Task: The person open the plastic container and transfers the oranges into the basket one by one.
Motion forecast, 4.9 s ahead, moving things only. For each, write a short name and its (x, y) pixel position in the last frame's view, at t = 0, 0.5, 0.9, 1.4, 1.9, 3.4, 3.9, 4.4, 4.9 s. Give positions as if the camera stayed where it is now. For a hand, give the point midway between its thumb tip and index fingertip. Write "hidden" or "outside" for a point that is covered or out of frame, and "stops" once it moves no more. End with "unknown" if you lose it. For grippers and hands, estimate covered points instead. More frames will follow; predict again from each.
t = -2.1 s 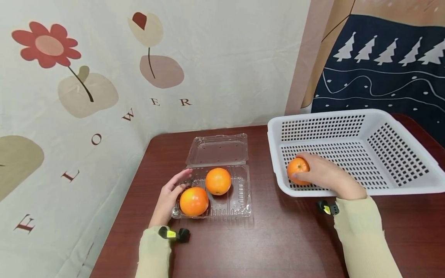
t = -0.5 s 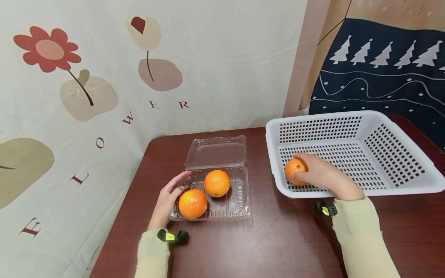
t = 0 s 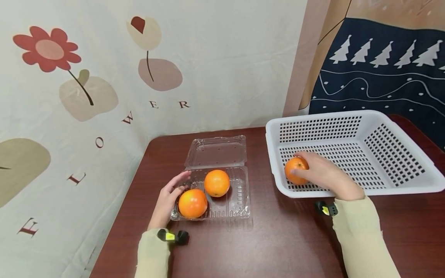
right hand: (289, 163) (289, 159) (287, 155) (283, 152) (277, 152) (254, 162) (246, 168) (239, 174) (229, 183)

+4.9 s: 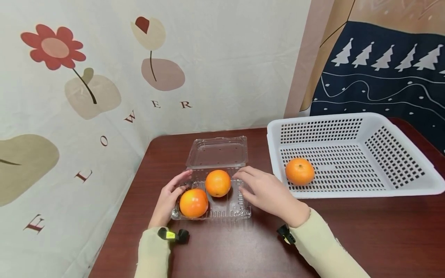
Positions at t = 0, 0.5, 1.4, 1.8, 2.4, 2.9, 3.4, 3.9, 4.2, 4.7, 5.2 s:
right hand: (230, 183) (221, 188) (213, 194) (213, 195) (211, 195) (208, 193) (207, 191) (207, 192) (207, 192) (207, 194) (202, 195)

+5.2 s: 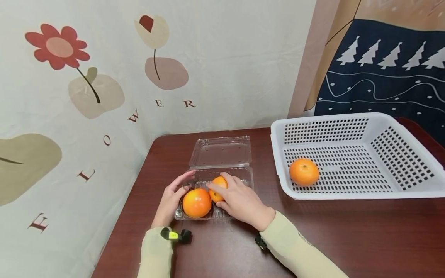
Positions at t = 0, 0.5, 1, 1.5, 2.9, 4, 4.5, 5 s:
orange: (221, 189) (221, 190) (221, 192) (222, 192) (220, 190) (226, 184) (231, 180) (245, 170)
right hand: (205, 196) (208, 196) (210, 196) (208, 199) (206, 197) (213, 191) (218, 186) (232, 174)

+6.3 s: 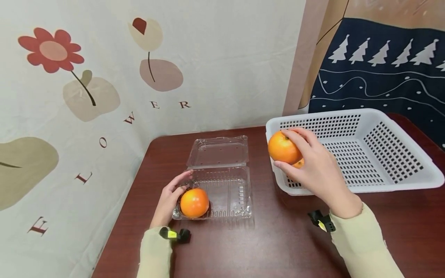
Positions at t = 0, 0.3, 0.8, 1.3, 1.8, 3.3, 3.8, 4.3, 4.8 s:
orange: (285, 148) (293, 146) (311, 140) (323, 139) (328, 140) (329, 145) (327, 150) (325, 154) (323, 155)
right hand: (274, 150) (282, 147) (300, 140) (313, 136) (318, 135) (320, 141) (318, 147) (315, 151) (314, 152)

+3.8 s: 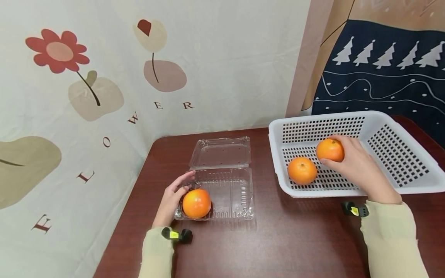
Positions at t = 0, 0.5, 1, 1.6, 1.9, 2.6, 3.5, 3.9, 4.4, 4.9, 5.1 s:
orange: (330, 152) (328, 156) (327, 157) (330, 156) (332, 156) (330, 160) (329, 162) (328, 163) stops
right hand: (321, 149) (318, 153) (317, 153) (320, 152) (322, 153) (320, 155) (318, 158) (317, 160) (316, 162) (316, 164) (317, 165)

